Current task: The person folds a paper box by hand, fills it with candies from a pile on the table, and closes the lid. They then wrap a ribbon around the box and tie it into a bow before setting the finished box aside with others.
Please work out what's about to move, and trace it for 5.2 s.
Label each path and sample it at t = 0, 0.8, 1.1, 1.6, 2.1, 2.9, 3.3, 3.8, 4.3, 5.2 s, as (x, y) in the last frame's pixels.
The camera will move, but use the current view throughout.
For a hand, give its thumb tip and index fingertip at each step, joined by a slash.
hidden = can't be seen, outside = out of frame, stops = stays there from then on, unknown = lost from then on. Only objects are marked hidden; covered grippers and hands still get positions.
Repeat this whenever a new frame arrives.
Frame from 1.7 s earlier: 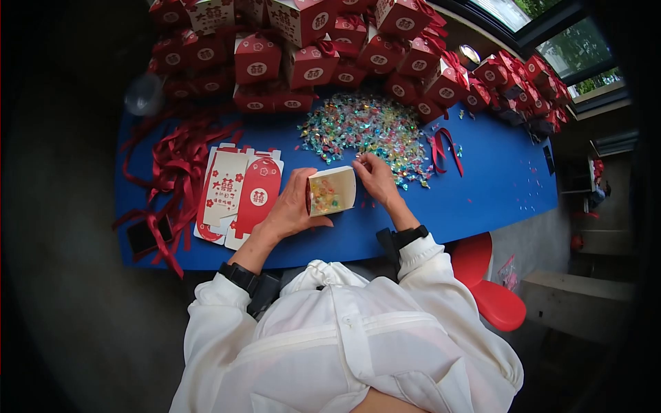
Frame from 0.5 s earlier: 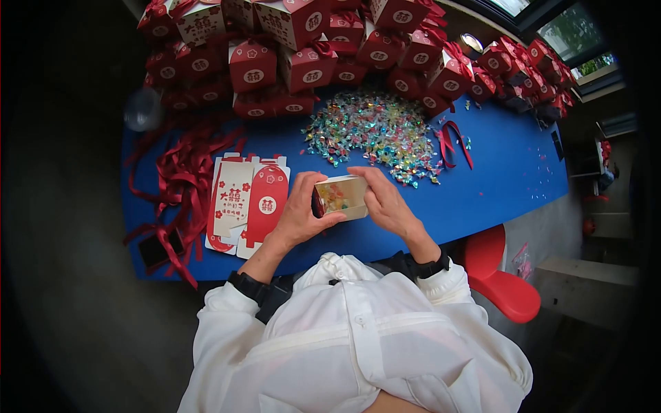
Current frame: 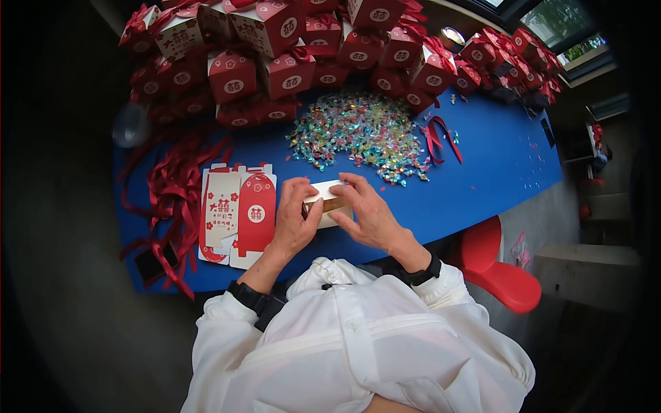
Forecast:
red satin ribbon: (439, 136) (439, 136) (439, 136) (439, 136) (443, 137) (371, 158) (367, 147) (353, 163) (352, 162) (348, 160)
left hand: (324, 204)/(316, 192) (331, 223)/(325, 179) (335, 226)/(326, 179) (331, 222)/(326, 179) (326, 215)/(320, 176) (338, 176)/(344, 178) (346, 183)/(350, 181) (341, 211)/(335, 201) (336, 204)/(335, 193) (331, 202)/(334, 193)
right hand: (340, 211)/(337, 191) (337, 211)/(328, 184) (334, 216)/(332, 180) (392, 164)/(400, 142) (438, 151)/(439, 142) (395, 158)/(382, 143) (358, 177)/(356, 166) (349, 189)/(345, 190) (345, 197)/(342, 198) (339, 201)/(344, 195)

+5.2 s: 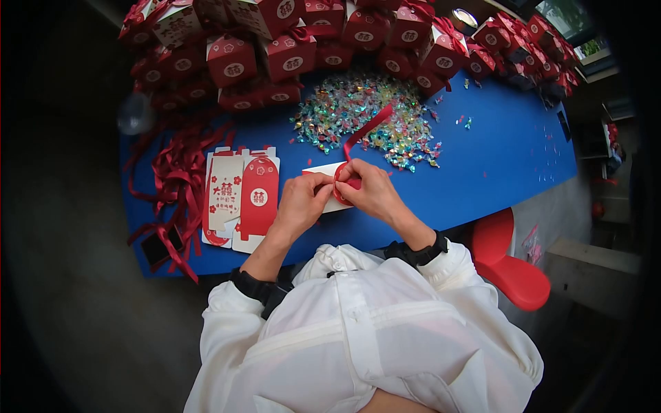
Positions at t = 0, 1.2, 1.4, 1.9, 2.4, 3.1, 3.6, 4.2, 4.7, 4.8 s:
red satin ribbon: (351, 142) (352, 144) (350, 144) (347, 144) (345, 147) (344, 151) (327, 182) (319, 187) stops
left hand: (332, 186)/(336, 177) (316, 176)/(317, 175) (306, 170)/(310, 169) (329, 200)/(314, 168) (312, 195)/(308, 180) (312, 195)/(311, 178) (303, 183)/(305, 184) (258, 168)/(263, 174) (305, 208)/(298, 204) (312, 204)/(311, 201)
right hand: (341, 186)/(347, 179) (344, 185)/(341, 168) (338, 172)/(337, 161) (328, 175)/(328, 177) (319, 187)/(321, 189) (319, 189)/(323, 190) (317, 198)/(312, 172) (329, 200)/(329, 173) (329, 202)/(328, 171) (325, 203)/(324, 172)

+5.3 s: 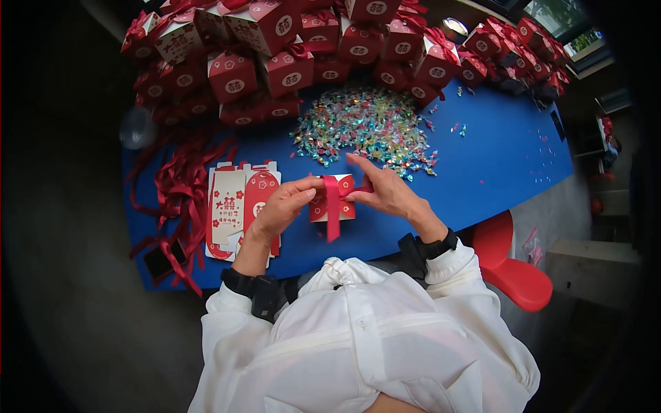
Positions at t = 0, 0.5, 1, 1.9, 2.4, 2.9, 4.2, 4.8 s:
red satin ribbon: (333, 193) (353, 183) (353, 183) (350, 183) (357, 180) (346, 185) (340, 204) (333, 193)
left hand: (314, 190)/(331, 186) (340, 207)/(346, 192) (330, 199)/(337, 194) (340, 196)/(350, 195) (343, 190)/(349, 182) (341, 196)/(341, 192) (332, 192)/(336, 183) (331, 193)/(330, 186)
right hand: (351, 201)/(351, 157) (364, 146)/(346, 158) (373, 148)/(350, 148) (349, 176)/(334, 177) (358, 184)/(352, 154) (351, 180)/(340, 164) (346, 198)/(342, 193) (354, 179)/(344, 188)

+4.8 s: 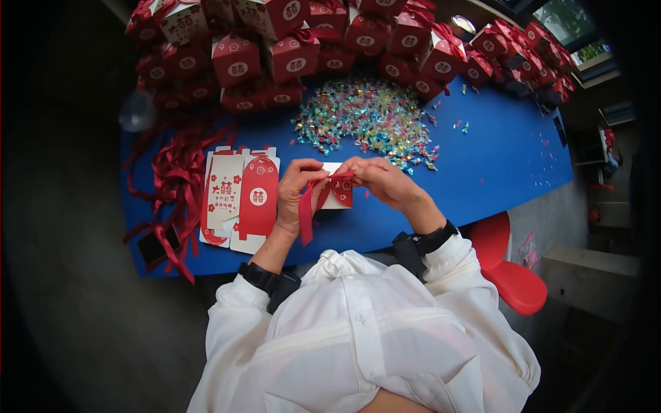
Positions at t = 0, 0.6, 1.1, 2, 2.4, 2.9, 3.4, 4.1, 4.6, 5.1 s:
red satin ribbon: (333, 181) (326, 183) (332, 182) (321, 192) (321, 194) (330, 193) stops
left hand: (330, 181)/(329, 173) (301, 194)/(302, 189) (326, 197)/(312, 185) (310, 177)/(327, 190) (314, 195)/(333, 186) (327, 197)/(339, 181) (328, 188)/(330, 183) (322, 190)/(321, 189) (309, 189)/(306, 187) (307, 189)/(300, 188)
right hand: (355, 167)/(344, 176) (370, 161)/(373, 178) (368, 181)/(363, 178) (331, 197)/(348, 196) (332, 202)/(350, 197) (330, 200)/(344, 196) (339, 194)/(342, 194) (350, 188)/(356, 187) (357, 190)/(363, 191) (356, 186)/(361, 191)

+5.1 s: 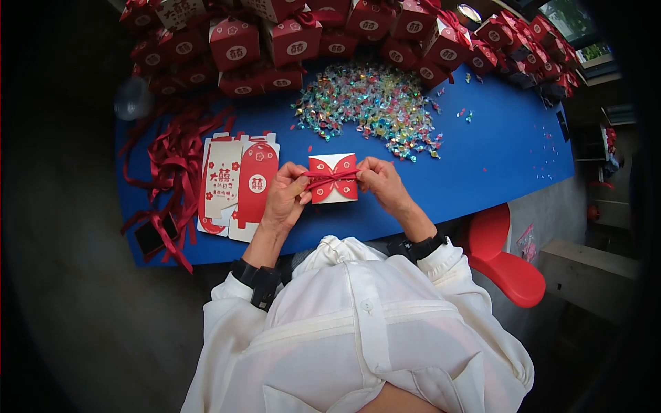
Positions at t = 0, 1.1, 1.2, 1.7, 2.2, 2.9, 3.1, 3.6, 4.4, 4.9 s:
red and white paper gift box with candies: (333, 179) (345, 128) (376, 74) (508, 39) (467, 73) (464, 77) stops
red satin ribbon: (333, 178) (355, 116) (399, 62) (530, 39) (475, 68) stops
red and white foldable box blank: (241, 183) (241, 183) (241, 183) (241, 183) (241, 183) (255, 184) (257, 185) (263, 187) (264, 171) (302, 164)
left hand: (307, 176)/(301, 175) (290, 180)/(294, 163) (285, 180)/(290, 164) (277, 179)/(283, 166) (270, 182)/(275, 170) (241, 184)/(212, 168) (251, 180)/(217, 161) (242, 179)/(219, 176) (236, 177)/(225, 147) (281, 173)/(261, 135)
right hand: (358, 173)/(363, 178) (367, 162)/(378, 98) (396, 111)/(416, 59) (508, 45)/(532, 64) (455, 77)/(477, 79) (399, 110)/(409, 97) (399, 114)/(413, 95) (293, 161)/(298, 156) (301, 152)/(301, 145) (319, 116)/(321, 102)

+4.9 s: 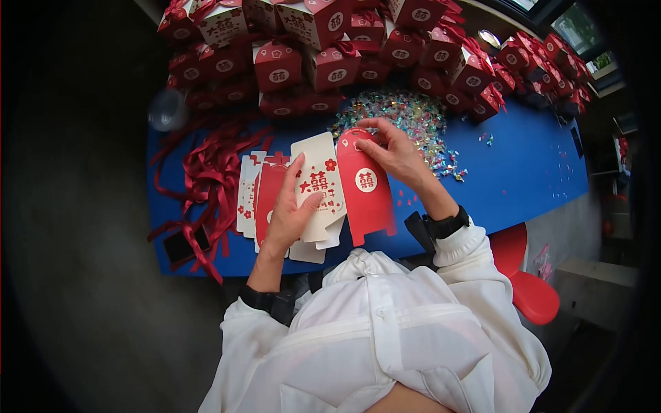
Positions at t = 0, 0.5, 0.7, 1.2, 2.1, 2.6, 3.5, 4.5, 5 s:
red and white foldable box blank: (342, 186) (345, 175) (367, 184) (392, 201) (386, 204) (398, 194) (410, 192) (399, 191) (395, 194)
left hand: (326, 195)/(305, 157) (309, 180)/(317, 169) (339, 203)/(331, 177) (361, 212)/(393, 207) (372, 222)/(369, 207) (389, 215)/(382, 207) (377, 223)/(387, 213) (385, 204)/(382, 176) (384, 200)/(380, 179)
right hand: (361, 143)/(361, 129) (384, 170)/(381, 162) (399, 158)/(398, 153) (398, 167)/(393, 154) (410, 210)/(414, 203) (421, 197)/(422, 175) (421, 170)/(412, 152) (418, 194)/(418, 159) (409, 201)/(414, 178)

